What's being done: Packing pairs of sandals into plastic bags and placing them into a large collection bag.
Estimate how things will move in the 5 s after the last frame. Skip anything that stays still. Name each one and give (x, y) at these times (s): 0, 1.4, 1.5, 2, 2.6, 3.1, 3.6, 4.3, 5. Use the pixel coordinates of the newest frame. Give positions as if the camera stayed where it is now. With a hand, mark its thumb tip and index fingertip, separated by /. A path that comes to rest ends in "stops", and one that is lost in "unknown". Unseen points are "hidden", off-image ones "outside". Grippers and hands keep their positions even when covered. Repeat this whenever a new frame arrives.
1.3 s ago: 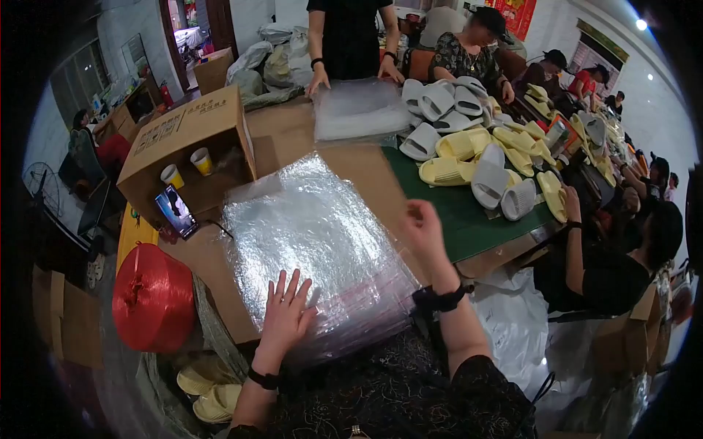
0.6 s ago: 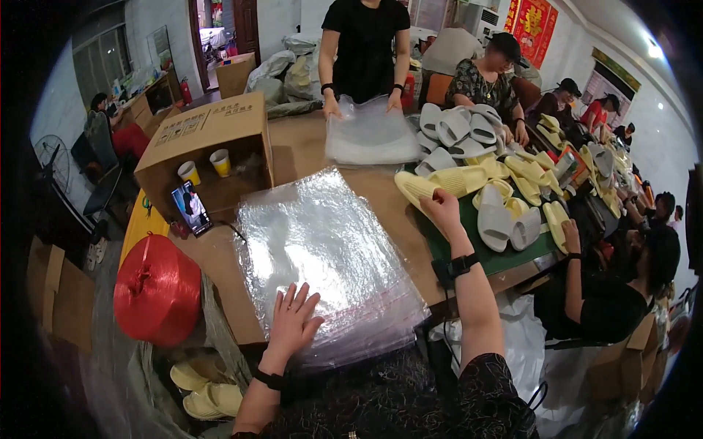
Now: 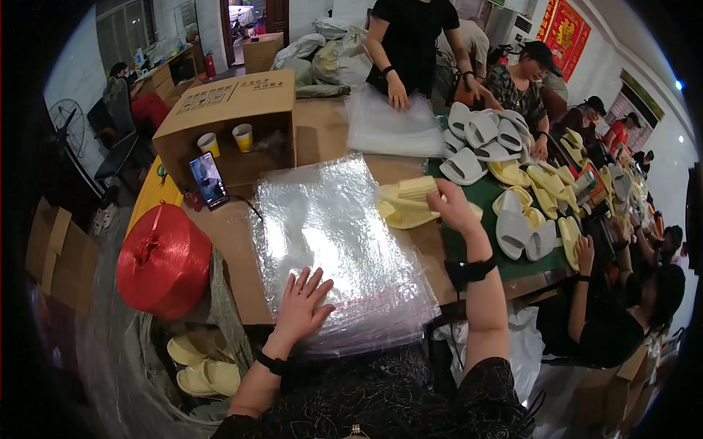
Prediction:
pair of yellow sandals: (415, 203) (378, 201) (377, 216) (381, 218) (388, 238) (404, 249) (411, 309) (374, 319) (358, 256)
left hand: (333, 307)/(330, 283) (335, 305)/(333, 282) (335, 307)/(333, 282) (333, 306)/(332, 282) (326, 316)/(332, 282) (325, 294)/(327, 284) (338, 273)/(343, 267) (350, 278)/(358, 262) (373, 309)/(384, 288)
right hand: (428, 196)/(428, 190) (396, 206)/(393, 198) (385, 228)/(383, 220) (404, 216)/(405, 197) (400, 229)/(413, 231) (408, 250)/(415, 252) (418, 317)/(418, 291) (377, 329)/(387, 320) (366, 275)/(372, 270)

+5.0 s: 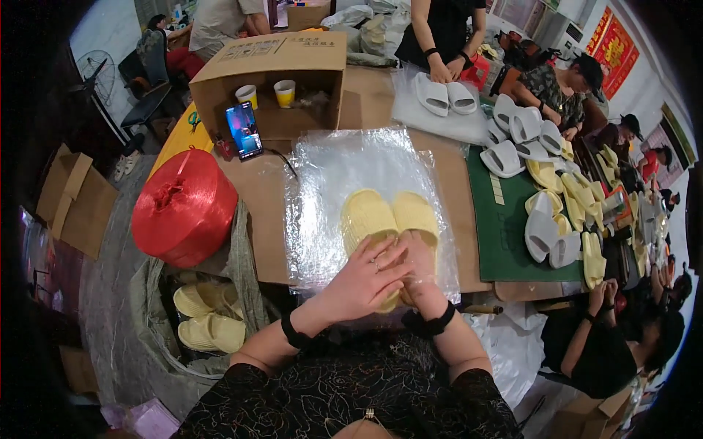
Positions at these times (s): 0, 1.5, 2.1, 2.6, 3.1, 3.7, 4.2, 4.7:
pair of yellow sandals: (389, 228) (376, 202) (376, 206) (378, 224) (374, 237) (362, 217) (176, 317) (163, 304)
clear plastic bag: (371, 222) (375, 219) (377, 209) (377, 220) (374, 231) (361, 217) (181, 322) (166, 305)
left hand: (398, 284)/(413, 265) (318, 268)/(320, 273) (302, 252)/(309, 246) (318, 262)/(316, 246) (343, 257)/(343, 251) (336, 287)/(327, 255) (197, 354)/(200, 342) (162, 312)/(167, 305)
right hand: (392, 249)/(399, 245) (440, 258)/(438, 257) (462, 236)/(459, 234) (429, 263)/(444, 263) (410, 268)/(405, 252) (374, 282)/(376, 256) (402, 248)/(400, 240) (399, 250)/(397, 245)

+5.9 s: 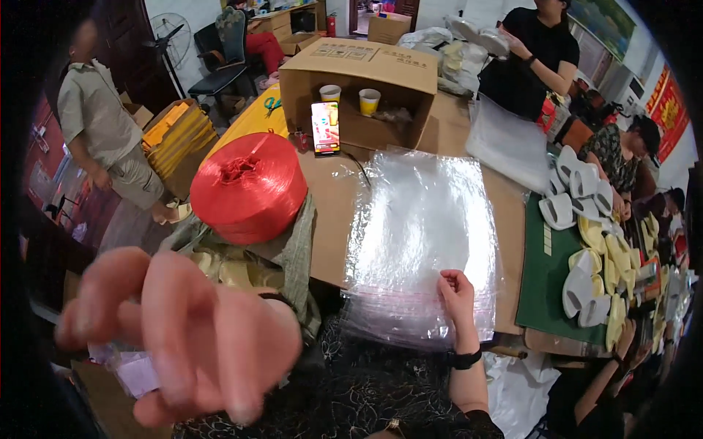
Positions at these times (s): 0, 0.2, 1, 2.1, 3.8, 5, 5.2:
yellow sandal: hidden hidden hidden (582, 239) (593, 193) (468, 221) (468, 221)
left hand: (182, 426)/(101, 319) outside outside (425, 287)/(438, 267) (418, 295)/(420, 262) stops
right hand: (445, 280)/(445, 276) (451, 283)/(452, 279) (447, 281)/(447, 278) (440, 278)/(440, 275) (578, 245)/(591, 238) (535, 250)/(544, 237) (519, 234)/(529, 225)

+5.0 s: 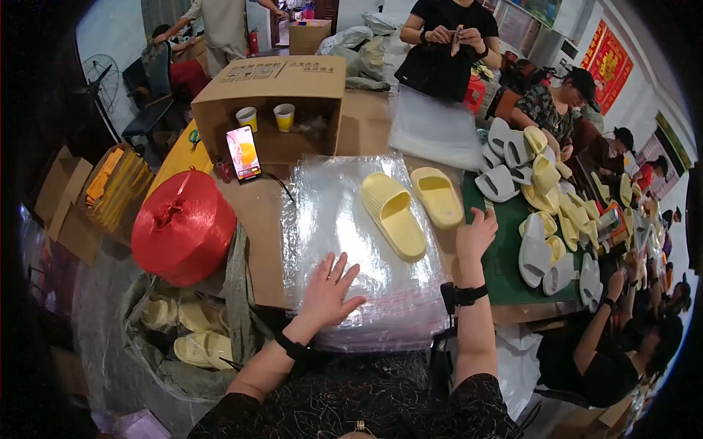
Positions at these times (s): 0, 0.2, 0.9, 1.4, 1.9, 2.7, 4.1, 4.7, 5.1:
yellow sandal: (393, 215) (393, 215) (428, 196) (375, 251) (474, 265) (462, 312) (450, 315) (424, 320) (450, 313)
yellow sandal: (437, 196) (437, 196) (451, 180) (409, 233) (434, 248) (474, 272) (477, 281) (462, 281) (481, 279)
left hand: (364, 300)/(357, 266) (364, 299)/(356, 266) (364, 298)/(357, 264) (354, 305)/(352, 268) (357, 304)/(358, 280) (365, 285)/(364, 270) (362, 274)/(361, 274) (367, 275)/(368, 273) (376, 306)/(379, 289)
right hand: (473, 225)/(479, 209) (452, 213)/(461, 201) (446, 197)/(453, 199) (392, 240)/(402, 240) (480, 270)/(484, 258) (468, 314)/(477, 297) (459, 315)/(470, 298) (443, 316)/(456, 299) (461, 312)/(472, 295)

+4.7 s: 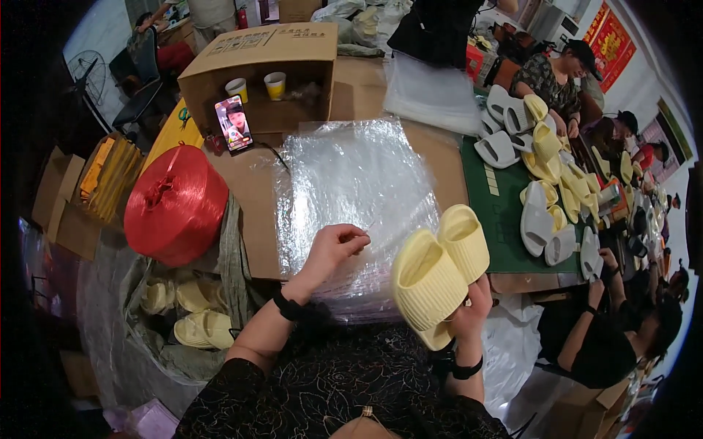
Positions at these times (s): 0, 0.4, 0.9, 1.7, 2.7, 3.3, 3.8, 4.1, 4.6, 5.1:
yellow sandal: (426, 288) (453, 280) (403, 309) (351, 190) (342, 198) (342, 207) (345, 204) (352, 201) (363, 206) (142, 268)
yellow sandal: (465, 246) (484, 245) (428, 264) (397, 186) (386, 201) (387, 208) (389, 205) (393, 204) (431, 194) (189, 225)
clear plastic bag: (358, 209) (359, 212) (368, 210) (369, 212) (366, 212) (364, 201) (365, 199) (370, 195) (394, 195) (170, 245)
left hand: (365, 241)/(366, 240) (376, 274)/(378, 256) (376, 240)/(376, 237) (379, 274)/(386, 266) (311, 285)/(319, 281) (321, 233)/(306, 239) (327, 228)/(318, 227) (351, 236)/(348, 234) (364, 269)/(368, 243) (186, 318)/(177, 298)
right hand: (445, 284)/(458, 265) (464, 279)/(475, 262) (433, 302)/(433, 283) (374, 190)/(381, 189) (434, 280)/(431, 275) (426, 243)/(433, 239) (387, 246)/(394, 233) (396, 246)/(422, 226) (405, 241)/(416, 229) (388, 251)/(387, 237)

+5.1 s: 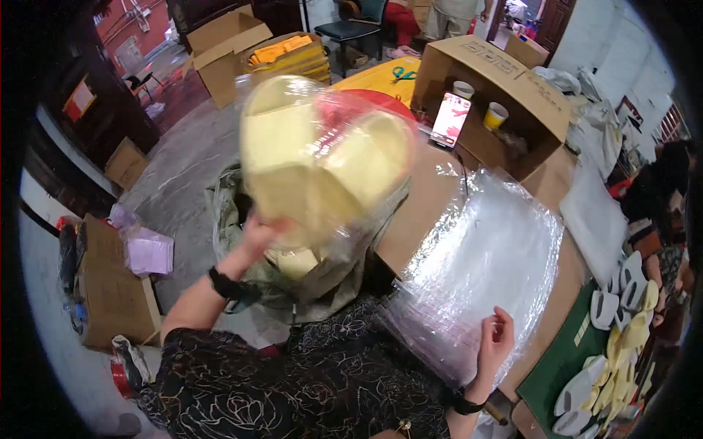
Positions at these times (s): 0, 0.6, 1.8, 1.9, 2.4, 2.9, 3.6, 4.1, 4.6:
yellow sandal: (283, 159) (298, 189) hidden hidden hidden (295, 182) hidden hidden hidden
yellow sandal: (362, 167) (314, 205) hidden hidden hidden hidden hidden hidden hidden
clear plastic bag: (324, 165) (302, 194) hidden hidden hidden (302, 192) hidden hidden hidden
pair of gray sandals: (577, 401) (577, 401) (577, 401) (577, 401) (577, 401) (577, 401) (580, 398) (574, 400) (558, 363)
left hand: (287, 229)/(293, 208) (308, 208)/(312, 211) (451, 123)/(455, 88) (442, 124)/(450, 88) (440, 101)/(442, 90) (462, 295)/(486, 274) (452, 299)/(471, 283) stops
right hand: (486, 320)/(494, 310) (487, 319)/(490, 314) (480, 316)/(482, 314) (479, 317)/(482, 315) (476, 318)/(480, 316) (477, 315)/(481, 311) (577, 381)/(586, 396) (581, 400)/(592, 409) (568, 359)/(567, 361)

